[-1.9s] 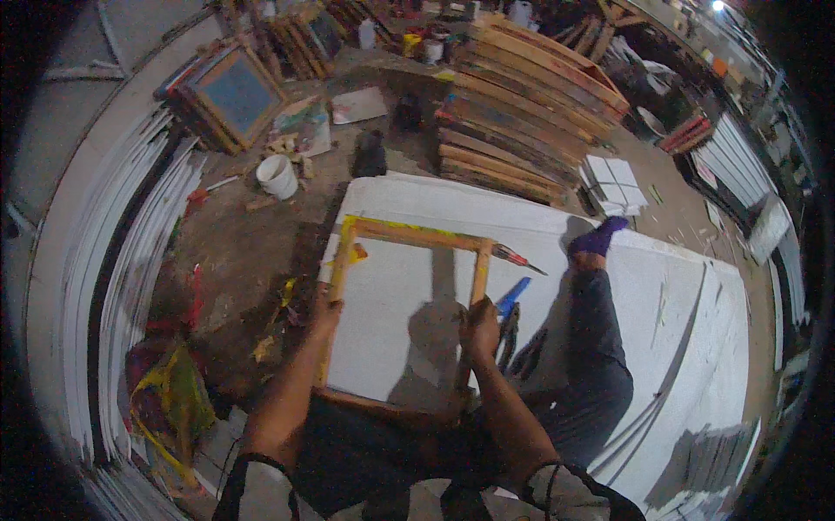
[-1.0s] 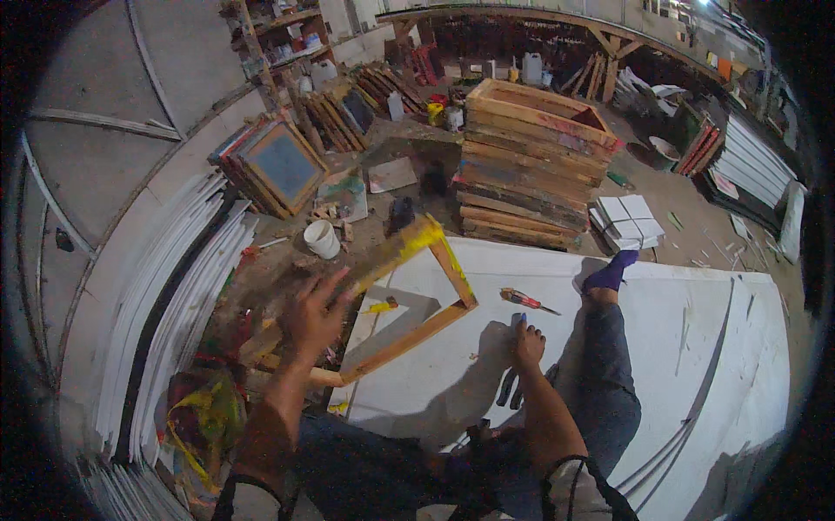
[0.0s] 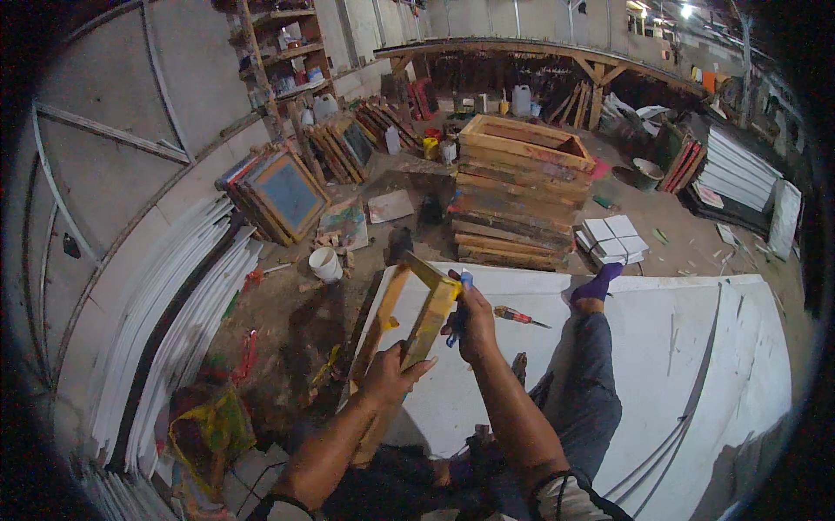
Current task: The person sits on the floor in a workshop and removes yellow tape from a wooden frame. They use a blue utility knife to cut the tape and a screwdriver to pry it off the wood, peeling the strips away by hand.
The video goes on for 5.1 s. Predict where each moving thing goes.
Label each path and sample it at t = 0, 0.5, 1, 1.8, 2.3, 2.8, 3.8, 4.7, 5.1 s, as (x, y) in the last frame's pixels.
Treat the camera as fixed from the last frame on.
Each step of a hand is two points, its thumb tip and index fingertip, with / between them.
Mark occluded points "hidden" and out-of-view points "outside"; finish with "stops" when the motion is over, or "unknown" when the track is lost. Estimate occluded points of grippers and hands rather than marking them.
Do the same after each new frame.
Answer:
wooden frame with yellow tape: (404, 341) (405, 304) (372, 312) (375, 308) (372, 309) (368, 306) (384, 312) stops
blue utility knife: (461, 297) (445, 324) (386, 362) (382, 340) (366, 349) (399, 337) (388, 341) (397, 350) (391, 356)
left hand: (431, 364)/(419, 353) (366, 323)/(406, 311) (337, 314)/(353, 317) (339, 314)/(353, 317) (340, 314)/(352, 315) (333, 316)/(347, 317) (347, 305)/(363, 309) (352, 302)/(365, 305) (343, 300)/(358, 301)
right hand: (466, 283)/(450, 281) (411, 336)/(422, 316) (365, 364)/(370, 350) (365, 342)/(363, 336) (363, 351)/(363, 342) (382, 340)/(384, 333) (373, 341)/(380, 345) (378, 346)/(384, 340) (384, 352)/(389, 345)

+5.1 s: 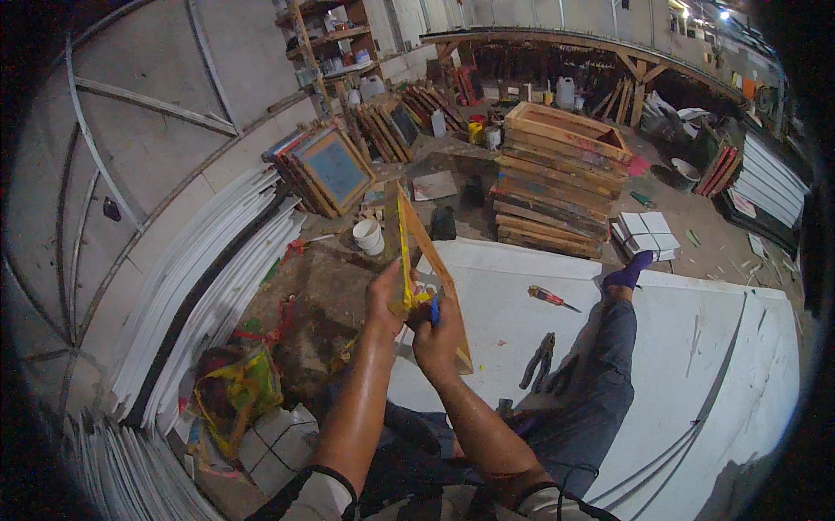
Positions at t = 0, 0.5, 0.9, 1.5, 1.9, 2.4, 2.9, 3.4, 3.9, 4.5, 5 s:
wooden frame with yellow tape: (428, 276) (424, 275) (423, 276) (426, 276) (427, 276) (423, 278) (413, 284) (405, 297) (405, 293) (273, 290) (254, 319)
blue utility knife: (434, 310) (443, 316) (445, 315) (443, 307) (459, 316) (453, 315) (470, 333) (502, 375) (503, 350) (383, 339) (348, 336)
left hand: (390, 261)/(405, 263) (388, 267)/(400, 267) (388, 268)/(402, 269) (395, 268)/(409, 268) (397, 268)/(410, 265) (388, 272)/(402, 270) (363, 284)/(381, 284) (346, 292)/(363, 289) (329, 299)/(349, 289) (205, 318)/(218, 299) (197, 349)/(203, 329)
right hand: (426, 310)/(431, 305) (422, 316)/(427, 303) (432, 317)/(429, 308) (432, 310)/(437, 309) (445, 318)/(449, 313) (432, 315)/(437, 312) (452, 335)/(451, 339) (503, 359)/(502, 365) (486, 351)/(488, 348) (378, 342)/(377, 339) (337, 328)/(331, 334)

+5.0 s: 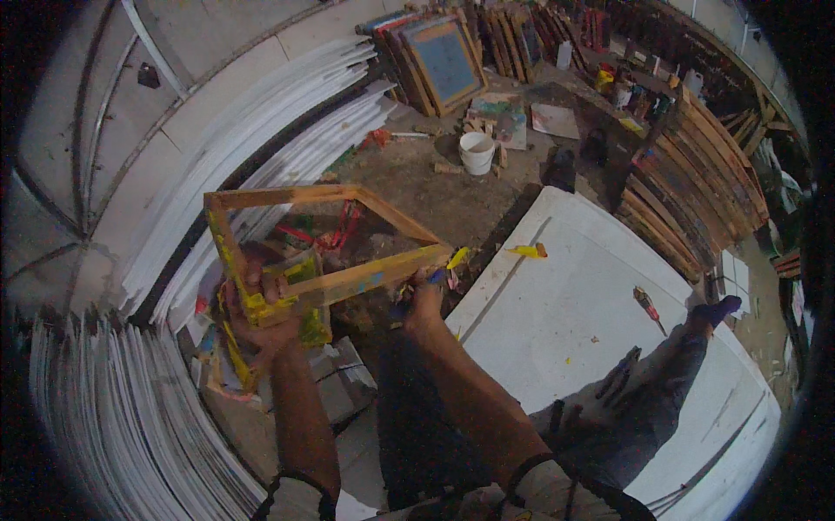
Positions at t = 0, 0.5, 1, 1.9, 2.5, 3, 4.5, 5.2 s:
wooden frame with yellow tape: (324, 247) (331, 259) (340, 271) (287, 226) (309, 205) (538, 212) (513, 289) (538, 297)
blue utility knife: (433, 277) (463, 281) (452, 311) (425, 273) (438, 268) (630, 281) (583, 272) (561, 292)
left hand: (227, 285)/(241, 256) (237, 288)/(254, 274) (262, 269)/(277, 256) (206, 200)/(229, 185) (292, 140)/(279, 124) (462, 117)/(452, 108) (427, 180)/(444, 180) (490, 171)/(482, 171)
right hand: (423, 264)/(411, 268) (445, 274)/(445, 273) (442, 307)/(441, 306) (408, 282)/(415, 283) (406, 276)/(429, 249) (605, 270)/(622, 251) (587, 285)/(596, 267) (552, 308)/(565, 285)

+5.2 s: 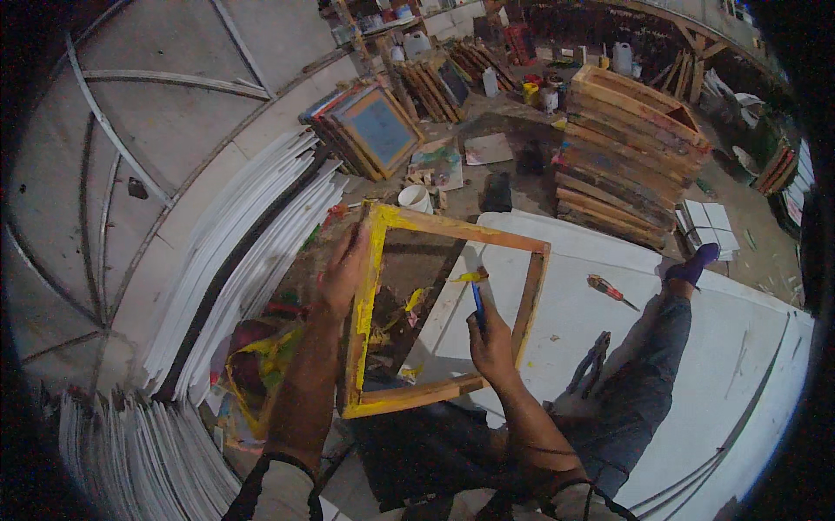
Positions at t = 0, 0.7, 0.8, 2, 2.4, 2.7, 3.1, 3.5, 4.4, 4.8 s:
wooden frame with yellow tape: (437, 310) (447, 312) (438, 319) (471, 286) (468, 306) (506, 295) (520, 293) (532, 302) (536, 311) (535, 311)
blue utility knife: (478, 302) (472, 305) (486, 298) (495, 290) (432, 312) stops
hammer with reddish-brown handle: hidden hidden hidden hidden hidden hidden (583, 410) (583, 410) (626, 403) (654, 368)
left hand: (357, 226)/(368, 225) (389, 248)/(378, 224) (377, 251)/(364, 229) (402, 303)/(404, 303) (400, 330)/(408, 332) (440, 313)/(443, 313) (462, 332)/(453, 337) (476, 334)/(471, 360) (542, 401)/(536, 383) (536, 347)/(535, 328)
right hand: (470, 318)/(479, 295) (472, 324)/(476, 301) (488, 322)/(494, 301) (500, 307)/(505, 301) (462, 330)/(470, 322) (544, 345)/(556, 332) (555, 348)/(564, 333) (579, 368)/(596, 364) (627, 400)/(641, 406) (604, 345)/(623, 333)

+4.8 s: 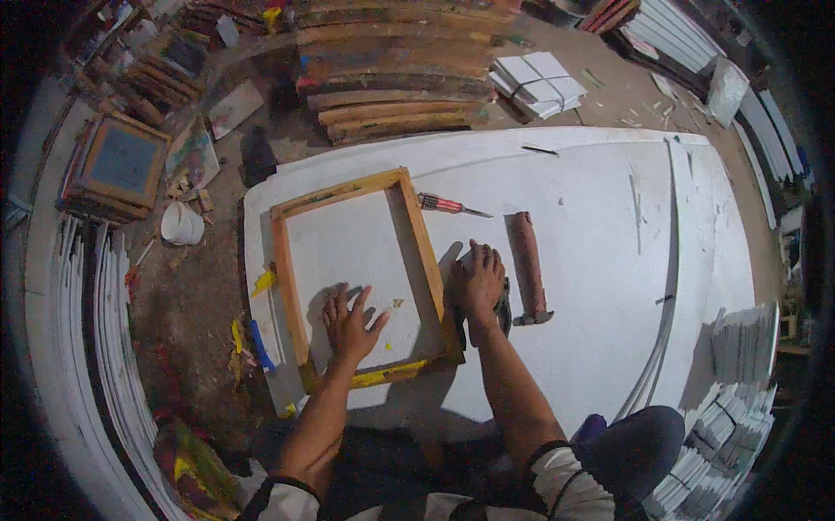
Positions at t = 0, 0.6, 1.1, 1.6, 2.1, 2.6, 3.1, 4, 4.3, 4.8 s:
wooden frame with yellow tape: (361, 277) (361, 277) (361, 277) (361, 277) (361, 277) (358, 280) (377, 279) (351, 289) (374, 289) (368, 295)
red-handled screwdriver: (451, 206) (451, 206) (462, 206) (440, 207) (471, 250) (491, 260) (448, 279) (433, 268) (401, 280) (370, 305)
large black pliers: (463, 297) (463, 297) (463, 297) (463, 297) (463, 297) (532, 268) (526, 279) stops
small black pliers: (504, 306) (504, 306) (504, 306) (504, 306) (523, 302) (542, 298) (540, 310) stops
left hand: (385, 315)/(370, 294) (374, 317)/(358, 290) (377, 323)/(367, 300) (382, 326)/(372, 304) (380, 315)/(364, 290) (312, 356)/(287, 351) (309, 341)/(295, 327) (388, 362)/(390, 338) (411, 371)/(409, 348) (402, 371)/(394, 353)
right hand: (462, 266)/(478, 242) (464, 256)/(477, 228) (445, 212)/(461, 214) (433, 225)/(444, 223) (460, 266)/(475, 259) (483, 270)/(497, 258) (445, 295)/(457, 293) (439, 275)/(446, 274) (405, 291)/(413, 291) (363, 319)/(367, 299)

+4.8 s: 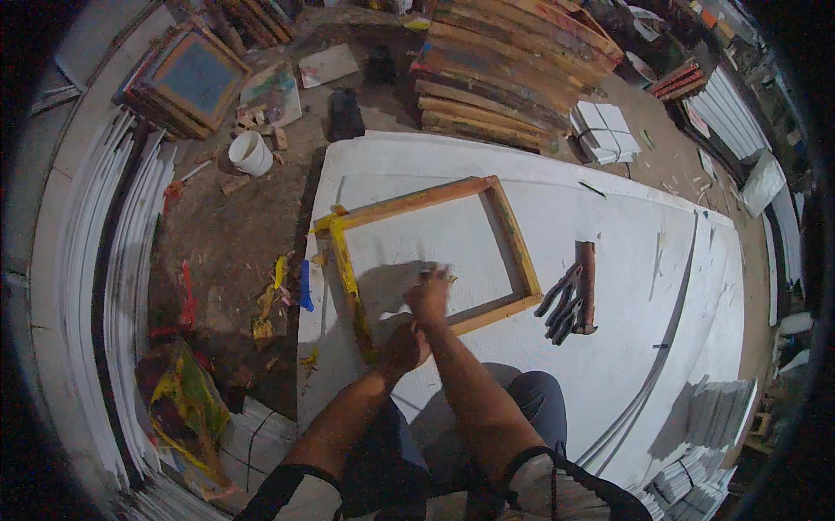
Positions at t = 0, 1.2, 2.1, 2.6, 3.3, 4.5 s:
wooden frame with yellow tape: (427, 267) (425, 253) (445, 243) (448, 234) (456, 231) (421, 211)
red-handled screwdriver: (428, 275) (521, 319) (513, 278) (514, 286) (518, 283) hidden
left hand: (434, 344)/(430, 326) (462, 324)/(456, 306) (466, 311)/(455, 294) (460, 306)/(448, 293) (453, 280)/(447, 262) (443, 261)/(428, 241)
right hand: (412, 288)/(422, 271) (500, 325)/(520, 323) (507, 291)/(512, 293) (515, 289)/(516, 293) (515, 293)/(514, 298) (487, 278)/(490, 281)

